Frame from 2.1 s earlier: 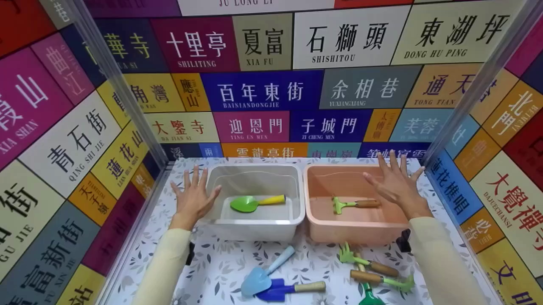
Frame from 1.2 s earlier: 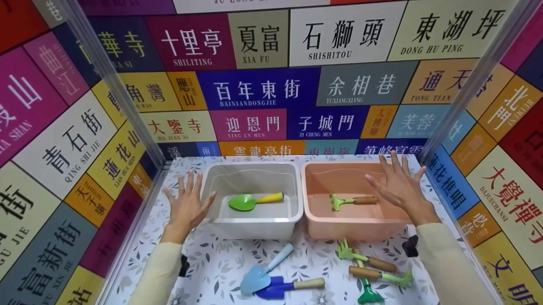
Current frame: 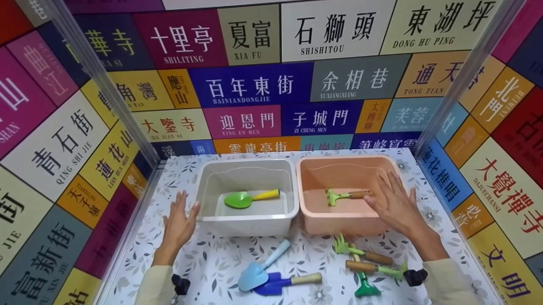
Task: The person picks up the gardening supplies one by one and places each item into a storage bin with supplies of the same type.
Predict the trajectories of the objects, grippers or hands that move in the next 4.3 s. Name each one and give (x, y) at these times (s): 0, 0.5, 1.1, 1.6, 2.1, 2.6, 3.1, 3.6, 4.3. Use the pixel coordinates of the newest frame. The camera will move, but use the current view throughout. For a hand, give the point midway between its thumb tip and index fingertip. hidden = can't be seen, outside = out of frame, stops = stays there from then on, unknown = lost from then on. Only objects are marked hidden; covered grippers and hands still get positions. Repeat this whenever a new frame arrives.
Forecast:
right hand: (377, 180) (370, 194) (351, 212) (335, 233) (319, 247) (308, 266) (309, 276) (308, 279) (312, 278)

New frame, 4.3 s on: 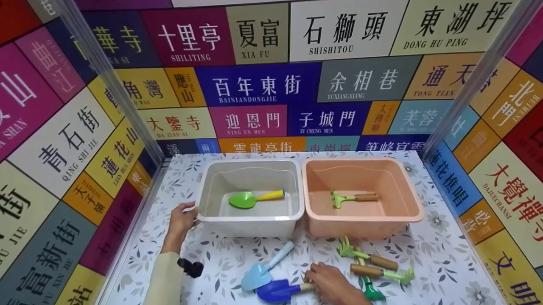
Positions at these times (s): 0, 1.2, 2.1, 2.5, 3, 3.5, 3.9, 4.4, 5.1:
dark blue trowel with wooden handle: (292, 290) (291, 259) (277, 219) (267, 205) (258, 205) (259, 204) (261, 210) (265, 213) (267, 214)
right hand: (316, 281) (317, 253) (303, 213) (293, 203) (285, 201) (283, 198) (283, 201) (283, 203) (280, 205)

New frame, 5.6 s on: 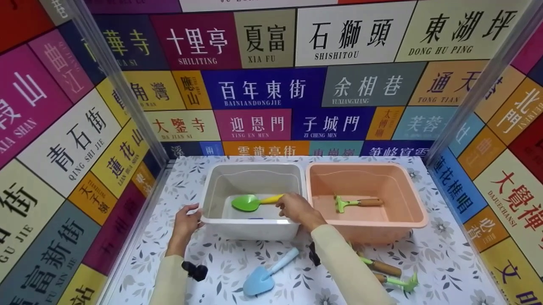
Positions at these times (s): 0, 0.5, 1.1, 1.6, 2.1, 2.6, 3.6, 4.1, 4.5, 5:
right hand: (284, 206) (282, 196) (281, 203) (282, 216) (283, 230) (286, 244) (294, 257) stops

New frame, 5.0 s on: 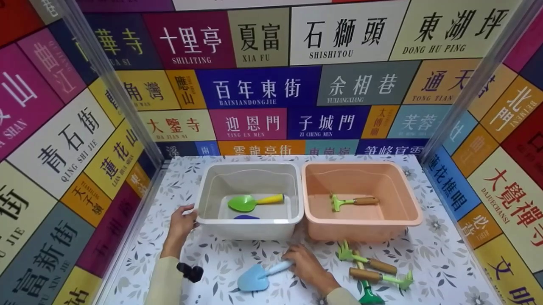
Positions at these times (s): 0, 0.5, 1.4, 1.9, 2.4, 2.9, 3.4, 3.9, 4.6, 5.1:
light blue trowel: (266, 273) (268, 274) (268, 265) (268, 257) (270, 244) (264, 223) (259, 207) (256, 206) (259, 206) (262, 210)
right hand: (292, 259) (294, 265) (295, 261) (297, 251) (300, 238) (294, 217) (289, 205) stops

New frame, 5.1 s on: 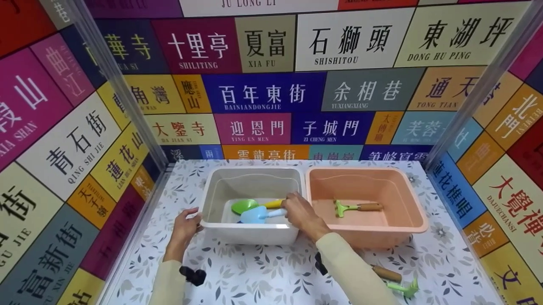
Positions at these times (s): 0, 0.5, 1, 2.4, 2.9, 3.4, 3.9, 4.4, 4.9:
left hand: (205, 208) (206, 208) (206, 208) (204, 210) (198, 210) (196, 209) (210, 203) (243, 201) (277, 201)
right hand: (290, 207) (289, 208) (288, 208) (315, 200) (333, 207) (345, 215) (359, 227) (367, 241) (371, 250)

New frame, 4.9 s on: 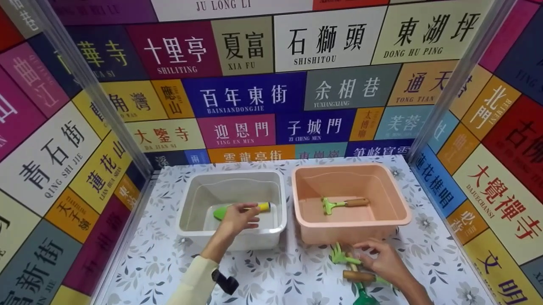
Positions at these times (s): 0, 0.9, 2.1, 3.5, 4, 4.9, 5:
light green rake with wooden handle: (373, 278) (373, 278) (374, 277) (372, 261) (371, 253) (365, 217) (366, 215)
left hand: (263, 203) (291, 200) (304, 200) stops
right hand: (358, 245) (361, 266) (359, 274) (360, 243) (365, 228) (373, 190) (372, 187)

